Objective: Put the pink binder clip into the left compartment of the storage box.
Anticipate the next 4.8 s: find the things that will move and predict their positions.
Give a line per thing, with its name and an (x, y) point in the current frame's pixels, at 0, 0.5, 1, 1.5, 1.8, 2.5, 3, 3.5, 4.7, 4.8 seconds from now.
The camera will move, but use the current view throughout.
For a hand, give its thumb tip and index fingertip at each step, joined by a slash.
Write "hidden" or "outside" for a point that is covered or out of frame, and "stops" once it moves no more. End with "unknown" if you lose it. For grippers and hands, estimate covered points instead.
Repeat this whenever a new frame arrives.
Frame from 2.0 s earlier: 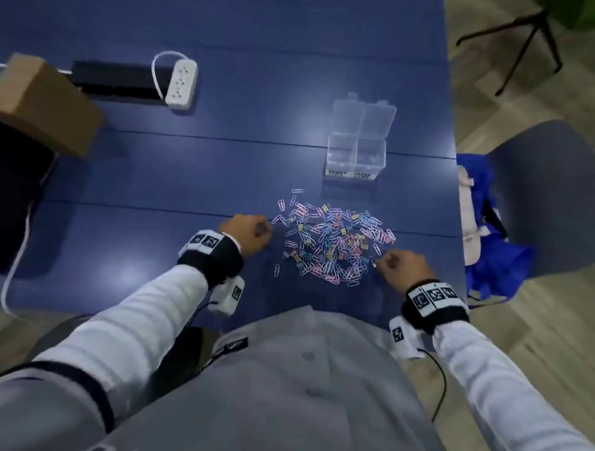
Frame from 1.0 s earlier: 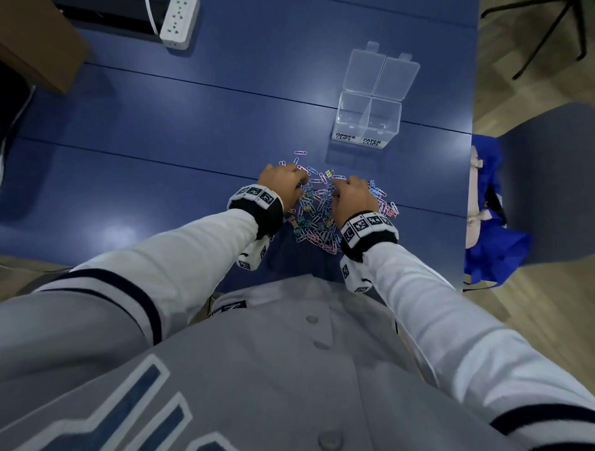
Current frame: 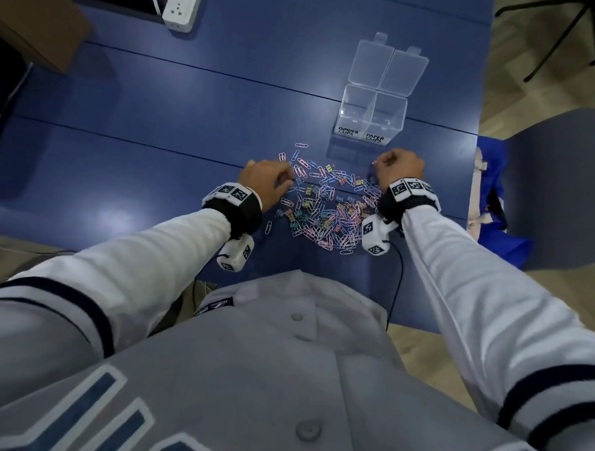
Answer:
left hand: (292, 178)/(289, 176) (319, 185)/(315, 180) (280, 167)/(271, 166) (301, 172)/(304, 162) (304, 175)/(303, 175) (294, 173)/(287, 168) (266, 171)/(260, 169) (287, 165)/(289, 142) (290, 171)/(290, 169) (290, 170)/(290, 168)
right hand: (380, 163)/(375, 164) (350, 181)/(345, 173) (353, 168)/(351, 171) (340, 164)/(335, 156) (334, 168)/(334, 164) (330, 157)/(330, 155) (285, 165)/(286, 159) (371, 146)/(373, 147) (316, 175)/(315, 177) (319, 174)/(316, 177)

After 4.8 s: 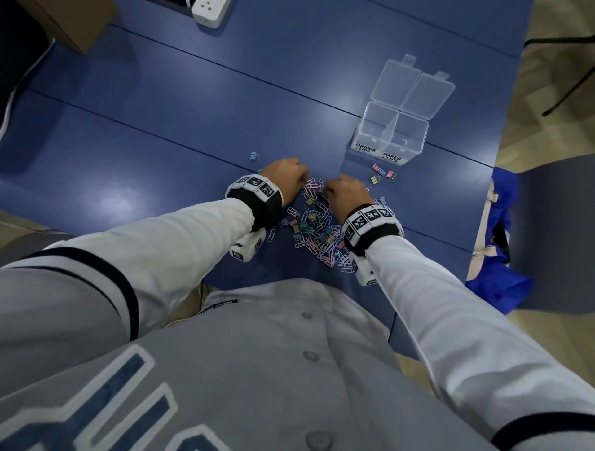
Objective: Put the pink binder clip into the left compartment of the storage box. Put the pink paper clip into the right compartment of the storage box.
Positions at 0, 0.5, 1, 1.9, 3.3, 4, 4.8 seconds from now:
left hand: (301, 180)/(300, 178) (308, 186)/(312, 179) (305, 180)/(310, 179) (411, 107)/(415, 102) (326, 190)/(325, 178) (322, 190)/(326, 193) (345, 181)/(346, 182)
right hand: (329, 188)/(326, 191) (330, 192)/(326, 187) (337, 189)/(333, 190) (415, 129)/(419, 124) (352, 201)/(345, 198) (356, 207)/(360, 201) (379, 195)/(383, 180)

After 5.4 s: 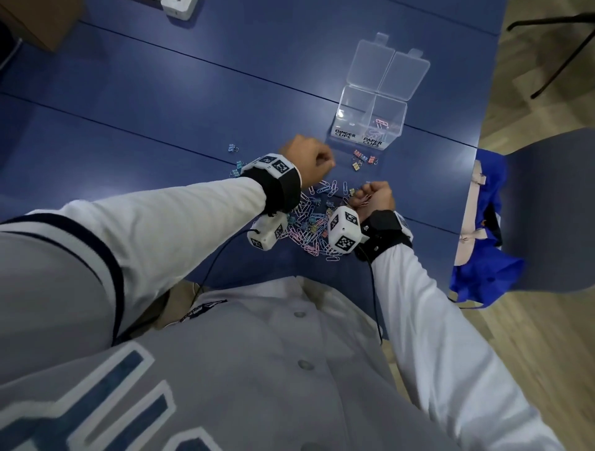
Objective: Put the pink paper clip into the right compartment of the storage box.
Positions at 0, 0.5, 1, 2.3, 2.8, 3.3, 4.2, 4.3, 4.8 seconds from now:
bunch of pink paper clips: hidden hidden (356, 200) hidden hidden hidden (336, 234) (344, 238) (335, 229)
left hand: (335, 161)/(330, 160) (329, 185)/(331, 180) (318, 184)/(323, 186) (347, 185)/(346, 182) (303, 206)/(305, 197) (300, 228)/(305, 213) (328, 216)/(324, 205) (313, 215)/(311, 205) (283, 201)/(288, 193)
right hand: (367, 188)/(368, 190) (365, 176)/(356, 189) (365, 172)/(350, 183) (364, 167)/(356, 160) (354, 203)/(344, 217) (346, 241)/(341, 246) (359, 209)/(324, 218) (363, 213)/(335, 220) (343, 202)/(326, 213)

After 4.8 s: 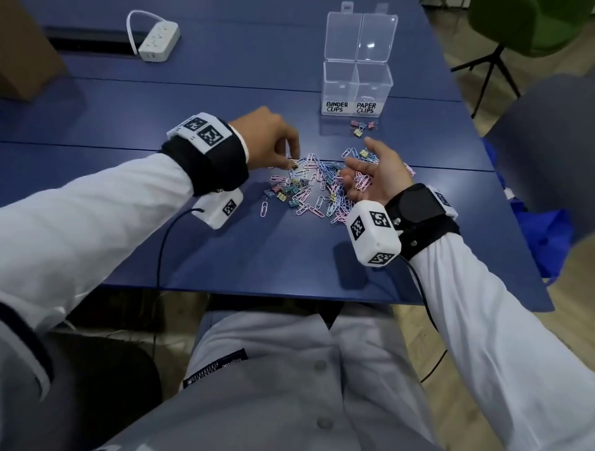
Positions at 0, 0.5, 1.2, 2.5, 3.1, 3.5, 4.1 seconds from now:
bunch of pink paper clips: (362, 181) hidden hidden hidden (361, 183) (354, 182) (341, 177)
left hand: (294, 165)/(296, 157) (304, 177)/(308, 173) (287, 185)/(294, 179) (298, 203)/(302, 200) (308, 199)/(307, 177) (308, 184)/(312, 179) (336, 157)/(337, 154)
right hand: (363, 141)/(346, 164) (356, 145)/(367, 169) (322, 166)/(317, 177) (340, 162)/(334, 173) (365, 136)/(349, 161) (358, 137)/(341, 160) (360, 139)/(330, 157)

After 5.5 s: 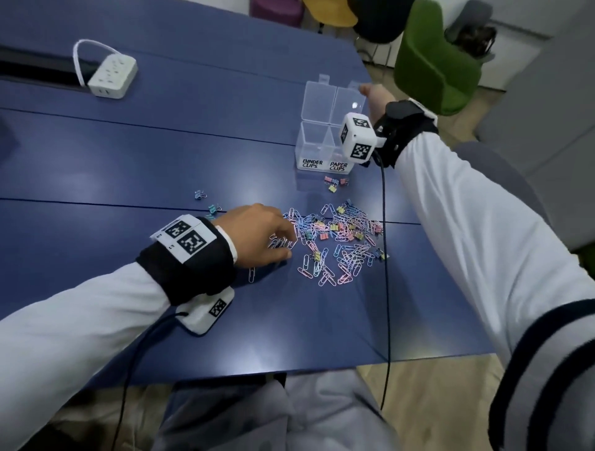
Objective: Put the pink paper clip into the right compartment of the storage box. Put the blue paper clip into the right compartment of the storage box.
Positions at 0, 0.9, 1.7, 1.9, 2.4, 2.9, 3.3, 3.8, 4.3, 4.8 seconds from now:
yellow binder clip: hidden hidden (251, 213) (191, 222) hidden hidden hidden hidden hidden hidden
left hand: (294, 251)/(296, 238) (310, 263)/(318, 249) (250, 215)/(241, 210) (191, 228)/(180, 220) (230, 256)/(237, 244) (247, 253)/(242, 243) (205, 245)/(197, 236) (218, 237)/(223, 228) (216, 252)/(224, 251) (232, 237)/(232, 235)
right hand: (357, 90)/(365, 108) (347, 282)/(337, 253) (316, 243)/(322, 237) (318, 236)/(324, 232) (265, 201)/(260, 185) (245, 217)/(242, 207) (238, 226)/(230, 215) (258, 206)/(245, 198) (262, 225)/(249, 221) (262, 221)/(259, 212)

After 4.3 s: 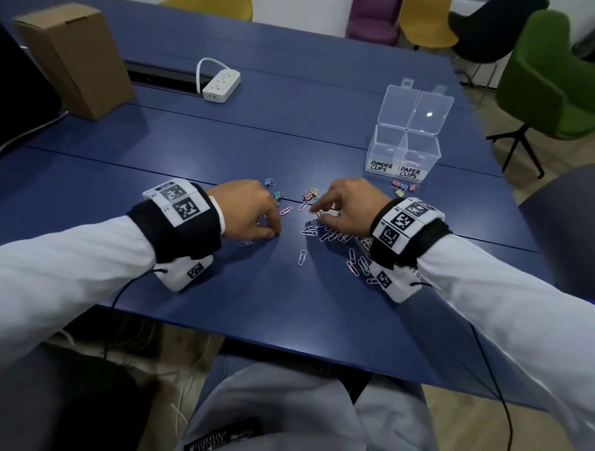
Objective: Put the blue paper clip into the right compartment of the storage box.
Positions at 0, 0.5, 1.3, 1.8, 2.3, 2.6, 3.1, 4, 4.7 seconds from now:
left hand: (274, 231)/(281, 232) (290, 220)/(291, 220) (306, 217)/(321, 207) (304, 230)/(325, 230) (320, 258)/(328, 235) (327, 211)/(346, 204) (322, 218)/(339, 220) (307, 208)/(315, 201) (343, 226)/(366, 227)
right hand: (320, 214)/(308, 209) (320, 210)/(319, 202) (340, 204)/(339, 193) (341, 202)/(336, 192) (368, 219)/(345, 207) (378, 221)/(349, 208) (375, 230)/(367, 222) (369, 225)/(365, 216) (399, 202)/(378, 189)

